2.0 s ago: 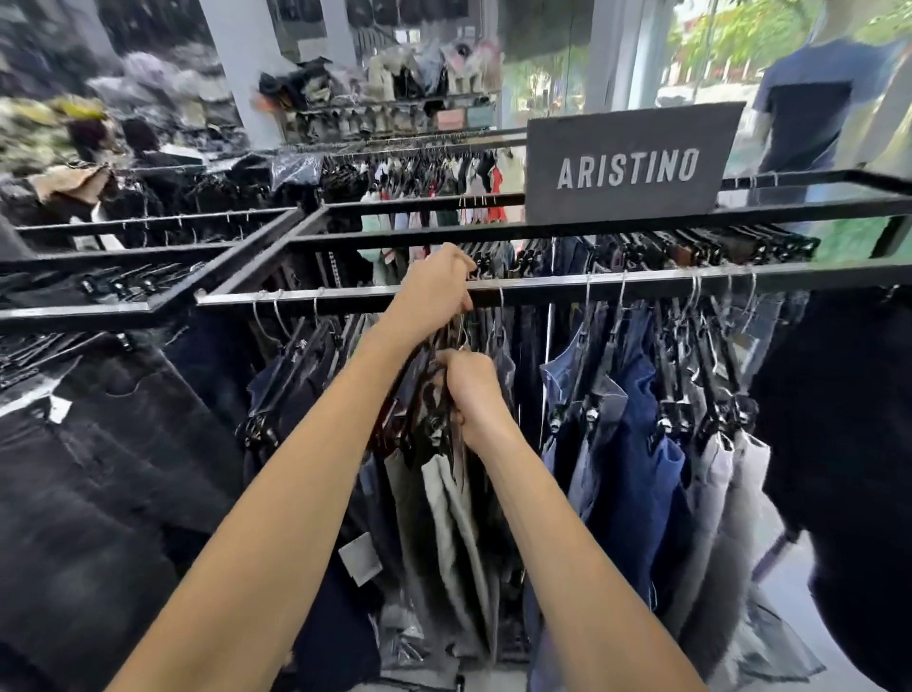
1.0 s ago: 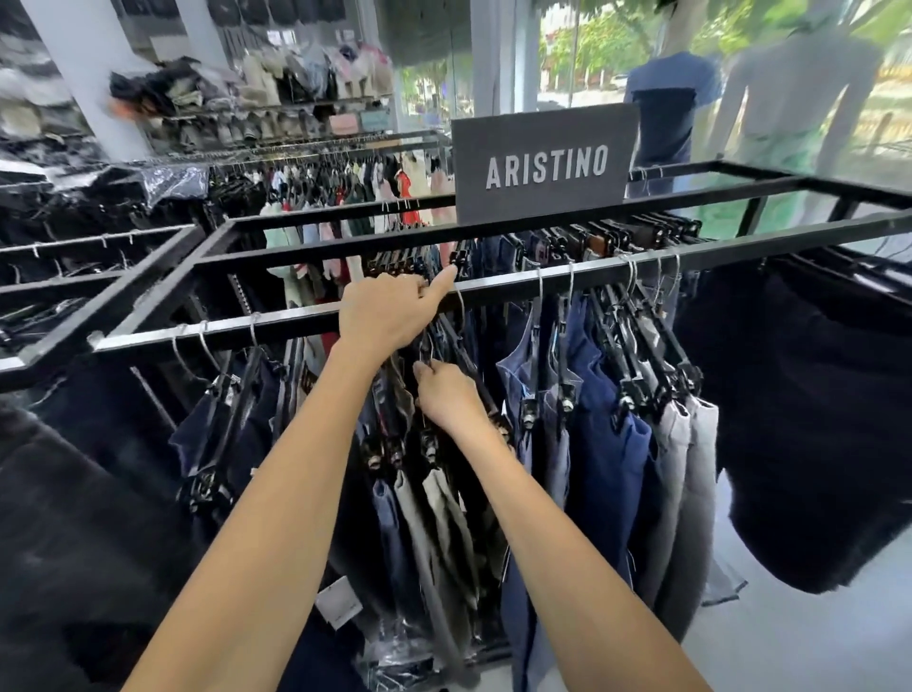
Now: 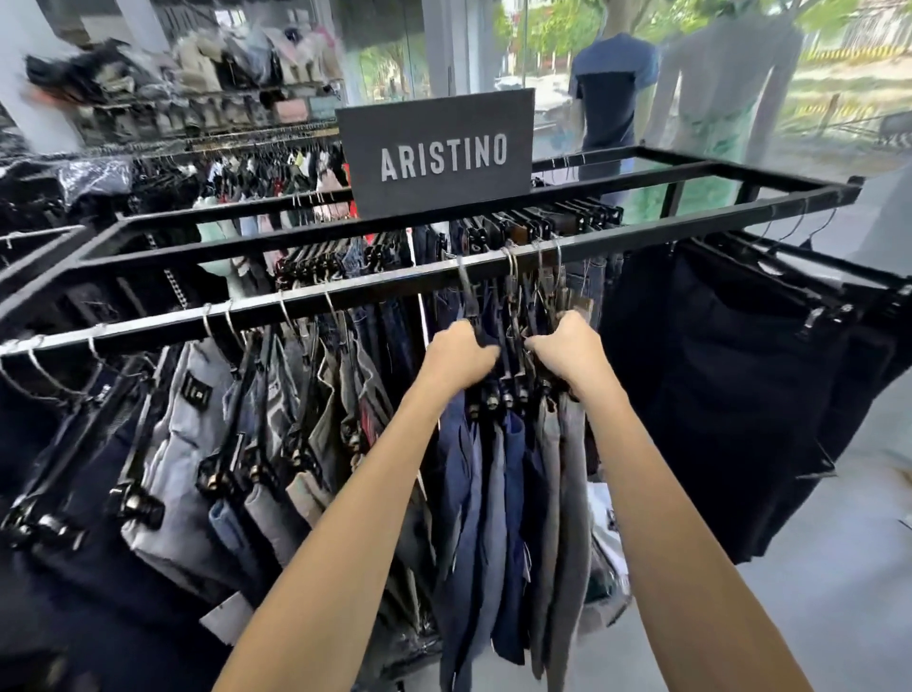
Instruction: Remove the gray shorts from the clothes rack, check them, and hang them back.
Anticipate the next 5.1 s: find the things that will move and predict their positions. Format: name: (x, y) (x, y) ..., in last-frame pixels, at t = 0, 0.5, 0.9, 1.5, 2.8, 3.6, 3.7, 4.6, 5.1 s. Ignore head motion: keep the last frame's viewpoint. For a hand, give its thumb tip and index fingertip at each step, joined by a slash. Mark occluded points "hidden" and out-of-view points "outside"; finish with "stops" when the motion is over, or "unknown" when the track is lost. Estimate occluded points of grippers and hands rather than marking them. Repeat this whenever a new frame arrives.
gray shorts on clip hangers (bunch of two): (561, 499) (595, 494) (611, 492) (657, 495) outside outside outside outside outside
khaki shorts on clip hangers (bunch): (314, 478) (314, 478) (314, 478) (314, 478) (314, 478) (314, 478) (314, 478) (317, 491) (390, 455)
blue shorts on clip hangers (bunch): (487, 499) (532, 490) (544, 488) (598, 471) stops
left hand: (493, 346)/(469, 337) (543, 331)/(493, 301) (540, 326)/(482, 299) (628, 293)/(626, 315) unknown
right hand: (532, 338)/(557, 329) (552, 340)/(559, 322) (559, 333)/(566, 321) (630, 331)/(625, 311) outside (423, 551)/(383, 570) (376, 552)/(339, 583) (226, 436)/(220, 459) (369, 394)/(374, 395)

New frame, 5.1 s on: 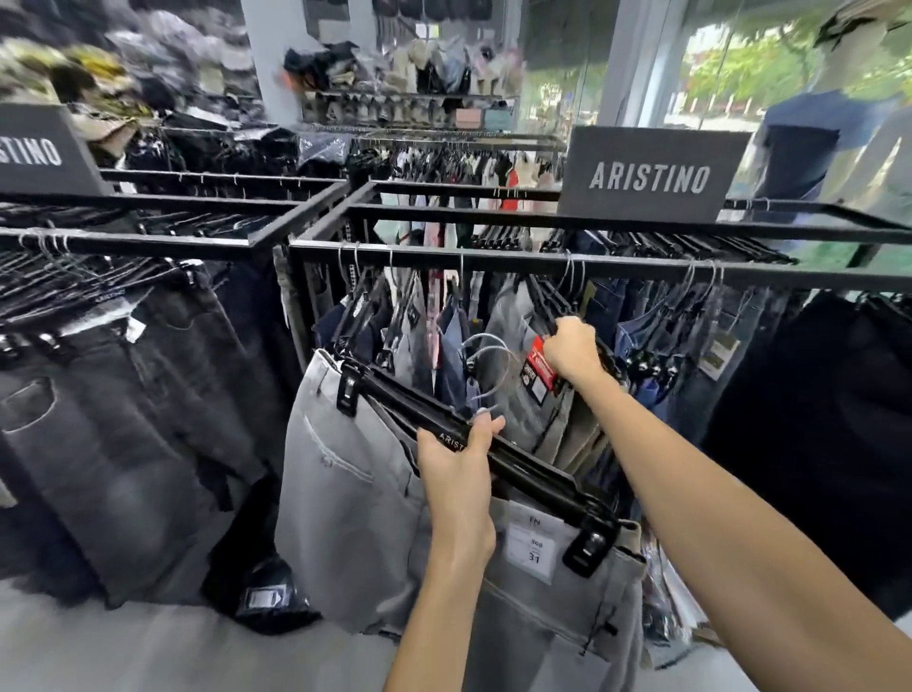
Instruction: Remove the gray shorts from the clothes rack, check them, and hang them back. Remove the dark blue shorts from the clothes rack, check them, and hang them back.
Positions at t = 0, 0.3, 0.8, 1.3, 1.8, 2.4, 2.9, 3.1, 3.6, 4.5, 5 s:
gray shorts on clip hangers (bunch of two): (420, 535) (502, 557) (655, 618) (710, 594) (595, 494) (570, 460) (563, 464) (557, 454) (555, 463) (569, 438) (569, 438)
navy shorts on clip hangers (bunch of two): (346, 325) (346, 325) (346, 325) (346, 325) (346, 325) (346, 325) (346, 325) (346, 325) (346, 325) (346, 325) (338, 457)
slate blue shorts on a clip hanger: (453, 350) (453, 350) (453, 350) (453, 350) (453, 350) (453, 350) (453, 350) (453, 350) (453, 350) (440, 410) (426, 400)
khaki shorts on clip hangers (bunch): (549, 399) (600, 407) (682, 420) (684, 412) (662, 449) stops
left hand: (487, 415)/(455, 413) (588, 425)/(540, 422) (781, 484)/(740, 472) (673, 411)/(657, 410) (610, 315)/(596, 324) (580, 299)/(569, 309) (579, 301)/(551, 311) (569, 298)/(547, 313) (567, 290)/(529, 316) (387, 297)/(405, 296) (373, 318)/(348, 305)
right hand: (559, 342)/(558, 346) (626, 349)/(626, 354) (677, 347)/(659, 335) (672, 353)/(646, 327) (622, 323)/(604, 344) (577, 319)/(597, 341) (583, 335)/(589, 357) (574, 334)/(577, 353) (574, 334)/(570, 353) (438, 338)/(431, 340) (424, 342)/(443, 330)

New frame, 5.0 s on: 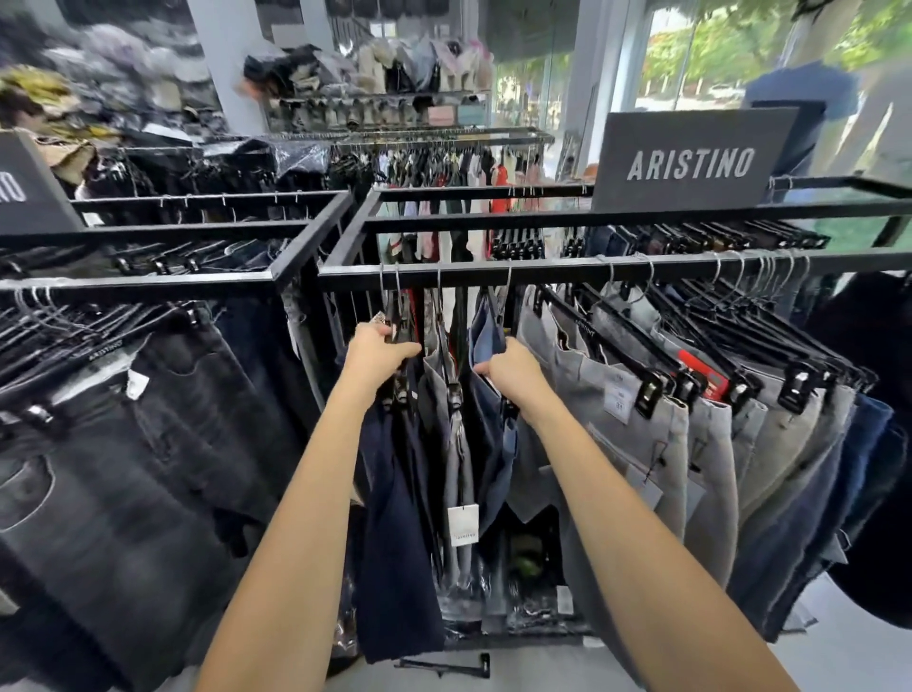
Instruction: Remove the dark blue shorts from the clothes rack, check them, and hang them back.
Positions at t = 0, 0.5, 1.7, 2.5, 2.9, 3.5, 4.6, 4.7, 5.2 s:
navy shorts on clip hangers (bunch of two): (392, 507) (406, 498) (599, 492) outside outside outside outside stops
slate blue shorts on a clip hanger: (494, 435) (639, 381) stops
blue shorts on clip hangers (bunch): (841, 485) (841, 485) (841, 485) (841, 485) (841, 485) (841, 485) (836, 490) (826, 494) (815, 489)
left hand: (420, 347)/(386, 333) (404, 334)/(414, 339) (888, 381)/(844, 382) outside outside outside (790, 337)/(764, 321) (787, 336)/(757, 320) (785, 331)/(758, 317)
right hand: (478, 367)/(493, 351) (428, 323)/(450, 304) (820, 386)/(806, 374) outside outside outside (828, 330)/(799, 323) (808, 338)/(785, 327) (817, 340)/(780, 328)

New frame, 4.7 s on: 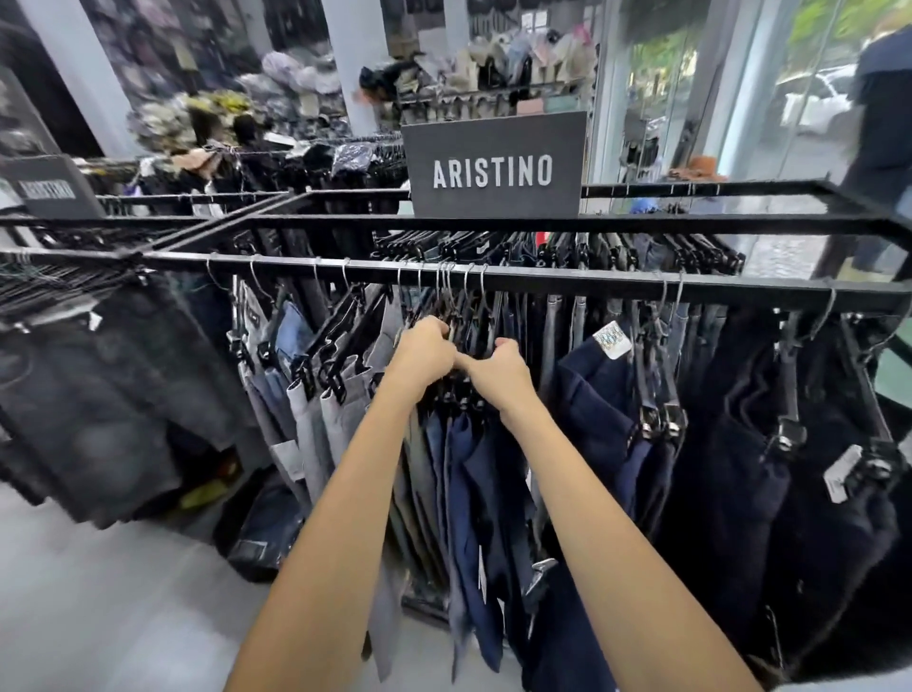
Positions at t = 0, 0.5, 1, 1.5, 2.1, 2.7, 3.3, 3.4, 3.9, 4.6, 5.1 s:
slate blue shorts on a clip hanger: (289, 350) (289, 350) (289, 350) (289, 350) (289, 350) (270, 417) (256, 433) (270, 442) (423, 585) (550, 629) (474, 488)
blue shorts on clip hangers (bunch): (477, 514) (476, 508) (530, 505) (609, 543) (575, 501) stops
left hand: (440, 348)/(444, 330) (452, 344)/(455, 328) (540, 334)/(545, 319) (575, 356)/(586, 344) (418, 303)/(433, 302) (273, 322)/(275, 326) (260, 325)/(266, 332) (281, 329)/(289, 335) (511, 421)/(494, 418) (596, 409)/(589, 428) (522, 333)/(518, 337)
right hand: (447, 352)/(497, 343) (449, 354)/(480, 343) (529, 352)/(559, 339) (585, 367)/(602, 349) (433, 316)/(429, 286) (265, 349)/(277, 350) (295, 371)/(279, 352) (344, 384)/(323, 361) (626, 492)/(571, 437) (626, 523)/(599, 493) (496, 377)/(512, 364)

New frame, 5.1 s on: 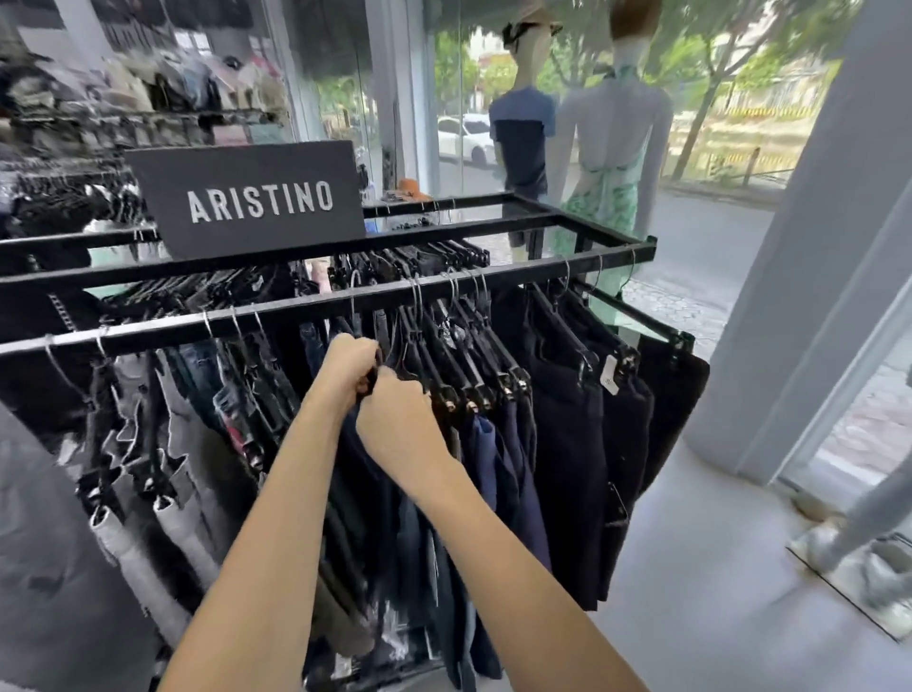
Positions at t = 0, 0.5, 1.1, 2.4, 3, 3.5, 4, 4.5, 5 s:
navy shorts on clip hangers (bunch of two): (520, 485) (520, 485) (520, 485) (520, 485) (520, 485) (520, 485) (568, 469) (572, 471) (575, 473)
slate blue shorts on a clip hanger: (392, 514) (358, 509) (363, 495) (404, 465) stops
black shorts on a clip hanger: (567, 449) (567, 449) (567, 449) (567, 449) (567, 449) (567, 449) (607, 441) (594, 444) (601, 438)
black shorts on a clip hanger: (624, 435) (624, 435) (624, 435) (644, 415) (655, 415) (653, 422) (634, 400) stops
black shorts on a clip hanger: (673, 399) (673, 399) (673, 399) (674, 396) (677, 393) (676, 398) (677, 381) stops
left hand: (373, 352)/(373, 356) (362, 361)/(345, 334) (364, 357)/(343, 331) (625, 335)/(610, 329) (624, 332)/(594, 314) (625, 318)/(598, 320) (526, 349)/(500, 340) (544, 353)/(537, 345) (555, 355)/(522, 327)
right hand: (376, 398)/(382, 382) (357, 417)/(370, 381) (358, 414)/(374, 375) (635, 322)/(622, 312) (642, 326)/(627, 301) (641, 323)/(633, 295) (568, 338)/(567, 343) (569, 349)/(567, 318) (572, 353)/(574, 315)

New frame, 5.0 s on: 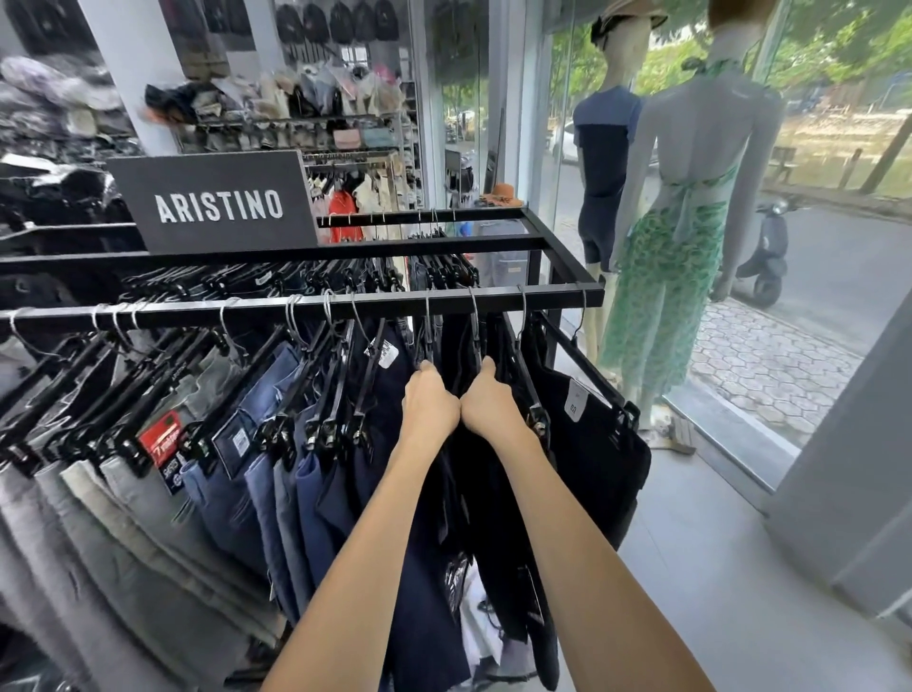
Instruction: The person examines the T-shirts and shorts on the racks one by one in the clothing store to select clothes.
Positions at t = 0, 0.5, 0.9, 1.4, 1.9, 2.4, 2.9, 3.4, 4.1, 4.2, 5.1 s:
navy shorts on clip hangers (bunch of two): (413, 542) (411, 538) (401, 543) (388, 551) (374, 552) (389, 548) (311, 548) (191, 551) (363, 555) (373, 555) (358, 556)
blue shorts on clip hangers (bunch): (296, 514) (296, 514) (296, 514) (296, 514) (292, 555) (301, 552) (197, 549) (88, 500) (185, 480) (191, 479) (176, 482)
black shorts on a clip hanger: (492, 507) (485, 506) (477, 506) (461, 510) (444, 486) stops
left hand: (440, 401)/(421, 361) (435, 402)/(411, 360) (430, 394)/(414, 364) (424, 366)/(401, 354) (325, 389)/(324, 379) (334, 386)/(345, 382) (228, 383)/(242, 383) (169, 380)/(174, 384) (295, 397)/(295, 390) (303, 399)/(303, 393) (306, 337)/(308, 349)
right hand: (468, 401)/(496, 356) (466, 403)/(491, 357) (464, 395)/(487, 358) (460, 382)/(492, 353) (349, 385)/(367, 380) (364, 397)/(360, 403) (262, 391)/(259, 395) (201, 385)/(198, 388) (347, 400)/(346, 401) (346, 401)/(345, 402) (339, 402)/(341, 400)

